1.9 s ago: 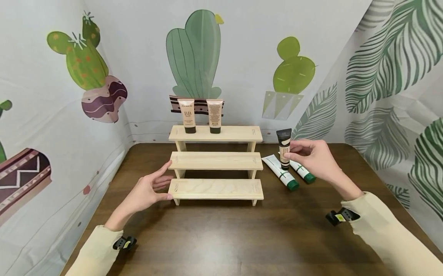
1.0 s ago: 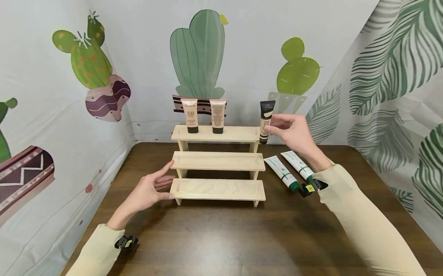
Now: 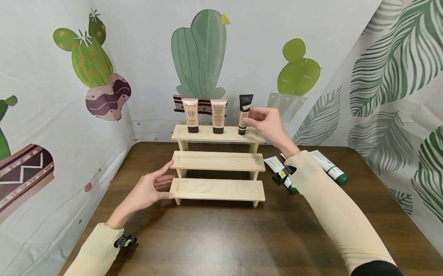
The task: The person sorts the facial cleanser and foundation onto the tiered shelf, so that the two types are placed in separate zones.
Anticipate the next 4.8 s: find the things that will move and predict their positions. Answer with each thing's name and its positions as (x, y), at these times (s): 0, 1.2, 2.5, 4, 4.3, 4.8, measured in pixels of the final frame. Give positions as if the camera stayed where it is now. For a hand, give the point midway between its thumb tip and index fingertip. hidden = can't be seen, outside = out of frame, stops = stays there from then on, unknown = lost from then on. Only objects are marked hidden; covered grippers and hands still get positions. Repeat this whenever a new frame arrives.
white cleanser tube with green cap: (278, 171) (278, 171) (278, 171) (278, 171) (283, 176) (285, 184)
right hand: (246, 115) (249, 116) (296, 168) (285, 173) (286, 176) (289, 185)

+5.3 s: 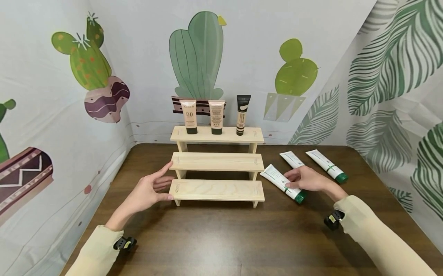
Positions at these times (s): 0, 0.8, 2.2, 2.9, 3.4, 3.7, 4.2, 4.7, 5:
white cleanser tube with green cap: (282, 183) (285, 186) (292, 190) (291, 188) (277, 180) (264, 175) (241, 167) (221, 150) (210, 146)
right hand: (286, 182) (286, 184) (294, 190) (294, 187) (281, 181) (268, 177) (244, 169) (223, 153) (213, 147)

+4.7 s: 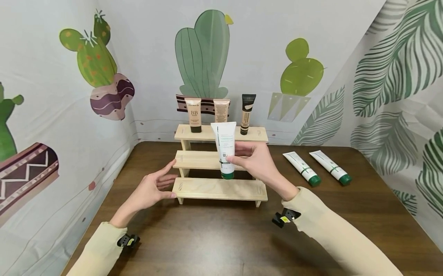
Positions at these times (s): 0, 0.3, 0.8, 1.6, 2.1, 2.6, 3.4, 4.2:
white cleanser tube with green cap: (226, 150) (214, 145) (199, 140) (193, 141) stops
right hand: (228, 152) (217, 146) (202, 141) (195, 141) (195, 141) (195, 141) (204, 144) (272, 171)

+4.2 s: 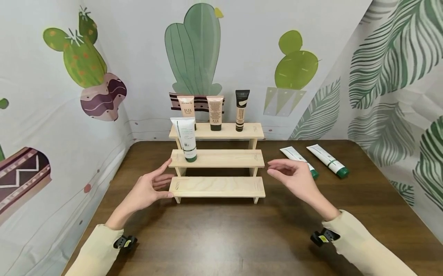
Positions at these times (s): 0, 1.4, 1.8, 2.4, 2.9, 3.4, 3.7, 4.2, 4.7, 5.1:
white cleanser tube with green cap: (298, 159) (298, 159) (298, 159) (299, 163) (298, 166) (301, 175) (303, 181) stops
right hand: (269, 167) (310, 167) (305, 164) (303, 164) (304, 167) (308, 178) (310, 184) (309, 179) (307, 181) (304, 180)

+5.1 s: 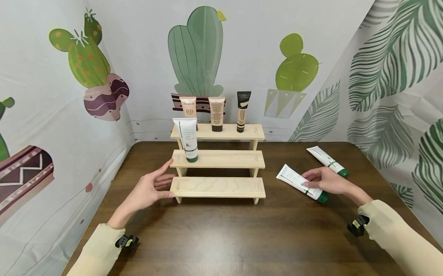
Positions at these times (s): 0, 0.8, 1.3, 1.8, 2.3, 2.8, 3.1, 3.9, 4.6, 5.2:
white cleanser tube with green cap: (302, 183) (299, 187) (299, 189) (298, 190) (298, 190) (299, 185) (297, 182) (286, 170) (264, 155) (235, 141)
right hand: (304, 182) (299, 184) (298, 188) (298, 191) (298, 191) (300, 185) (299, 181) (289, 171) (265, 155) (237, 142)

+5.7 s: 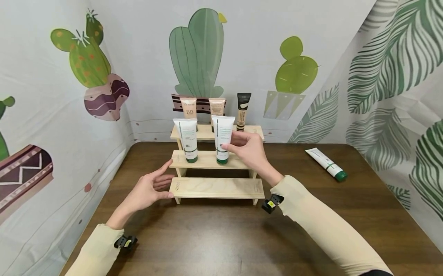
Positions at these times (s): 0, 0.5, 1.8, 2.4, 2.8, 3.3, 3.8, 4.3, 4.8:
right hand: (225, 139) (222, 139) (228, 145) (267, 162) (289, 169) (305, 175) (318, 174) (329, 170) (333, 167)

